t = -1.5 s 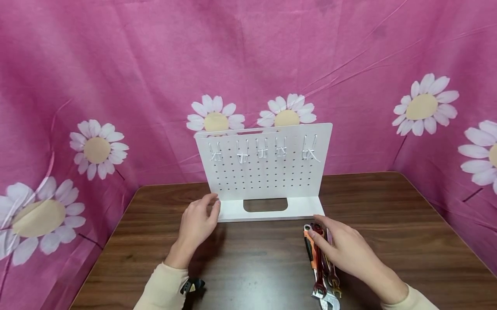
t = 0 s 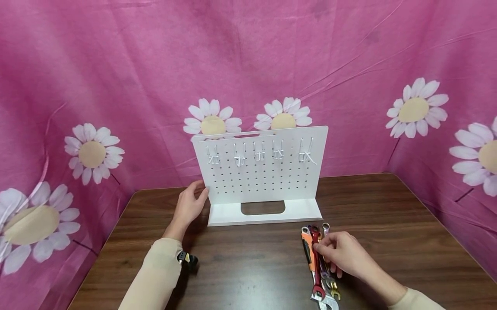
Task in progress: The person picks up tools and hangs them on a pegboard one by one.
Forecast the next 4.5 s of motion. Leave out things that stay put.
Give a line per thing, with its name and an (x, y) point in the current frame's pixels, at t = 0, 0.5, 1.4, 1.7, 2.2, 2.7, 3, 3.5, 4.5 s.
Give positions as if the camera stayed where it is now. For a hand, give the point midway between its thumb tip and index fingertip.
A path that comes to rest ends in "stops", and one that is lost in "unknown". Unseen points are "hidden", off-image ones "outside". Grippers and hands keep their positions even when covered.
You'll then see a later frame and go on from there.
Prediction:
red combination wrench: (317, 262) (316, 261) (319, 261) (321, 260) (321, 257) (319, 253) (315, 248) (300, 238) (270, 222)
right hand: (324, 255) (323, 258) (324, 257) (325, 256) (324, 253) (322, 248) (317, 243) (302, 234) (273, 218)

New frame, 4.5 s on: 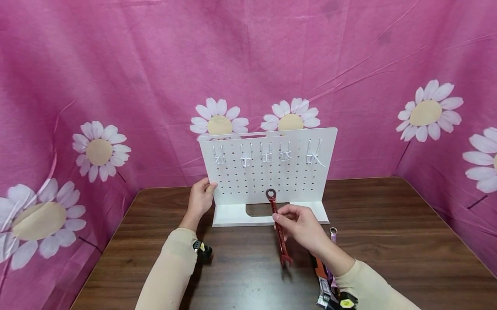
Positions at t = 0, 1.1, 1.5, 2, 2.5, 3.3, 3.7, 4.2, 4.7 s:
red combination wrench: (278, 226) (246, 208) (235, 200) (226, 195) (222, 192) (223, 186) (224, 180) (223, 176) (223, 176)
right hand: (279, 220) (246, 205) (234, 197) (225, 191) (221, 188) (223, 182) (225, 180) (232, 183) (239, 195)

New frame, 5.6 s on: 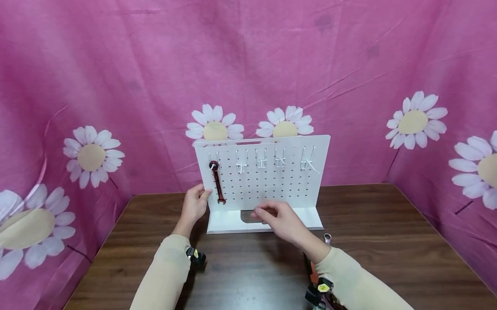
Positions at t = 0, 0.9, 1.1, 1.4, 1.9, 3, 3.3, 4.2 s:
silver combination wrench: (328, 240) (328, 240) (328, 240) (328, 240) (328, 240) (328, 240) (328, 240) (330, 267)
right hand: (259, 213) (290, 227) (296, 229) (303, 232) (315, 235) (333, 246) (334, 253) (335, 266)

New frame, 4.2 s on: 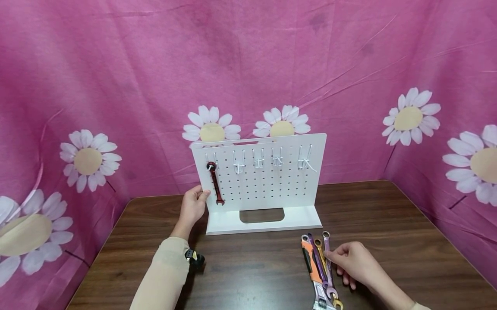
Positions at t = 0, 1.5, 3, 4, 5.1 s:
silver combination wrench: (328, 264) (329, 254) (292, 227) (262, 212) (246, 204)
right hand: (334, 264) (332, 250) (295, 222) (265, 208) (248, 200)

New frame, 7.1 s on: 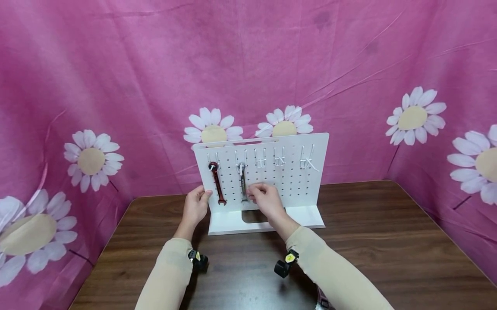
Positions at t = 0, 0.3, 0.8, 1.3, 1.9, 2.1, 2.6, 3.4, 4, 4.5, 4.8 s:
right hand: (253, 189) (260, 194) (274, 203) (289, 208) (305, 219) (308, 223) (317, 234) (329, 250) (333, 263) (335, 269) (336, 271)

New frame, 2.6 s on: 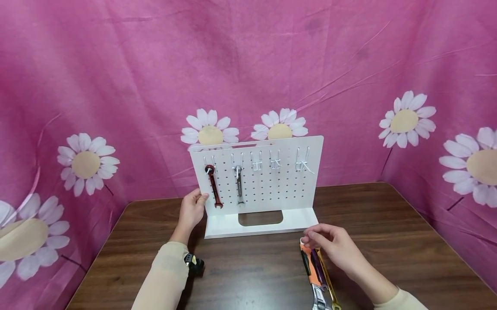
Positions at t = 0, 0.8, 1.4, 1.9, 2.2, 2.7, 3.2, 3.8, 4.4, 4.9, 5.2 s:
gold combination wrench: (326, 275) (326, 275) (326, 275) (326, 275) (326, 275) (324, 275) (329, 274) (330, 274) (326, 264) (322, 249) (316, 242)
right hand: (312, 236) (324, 252) (328, 265) (331, 270) (332, 273) (329, 271) (334, 271) (333, 269) (328, 256) (325, 241) (320, 232)

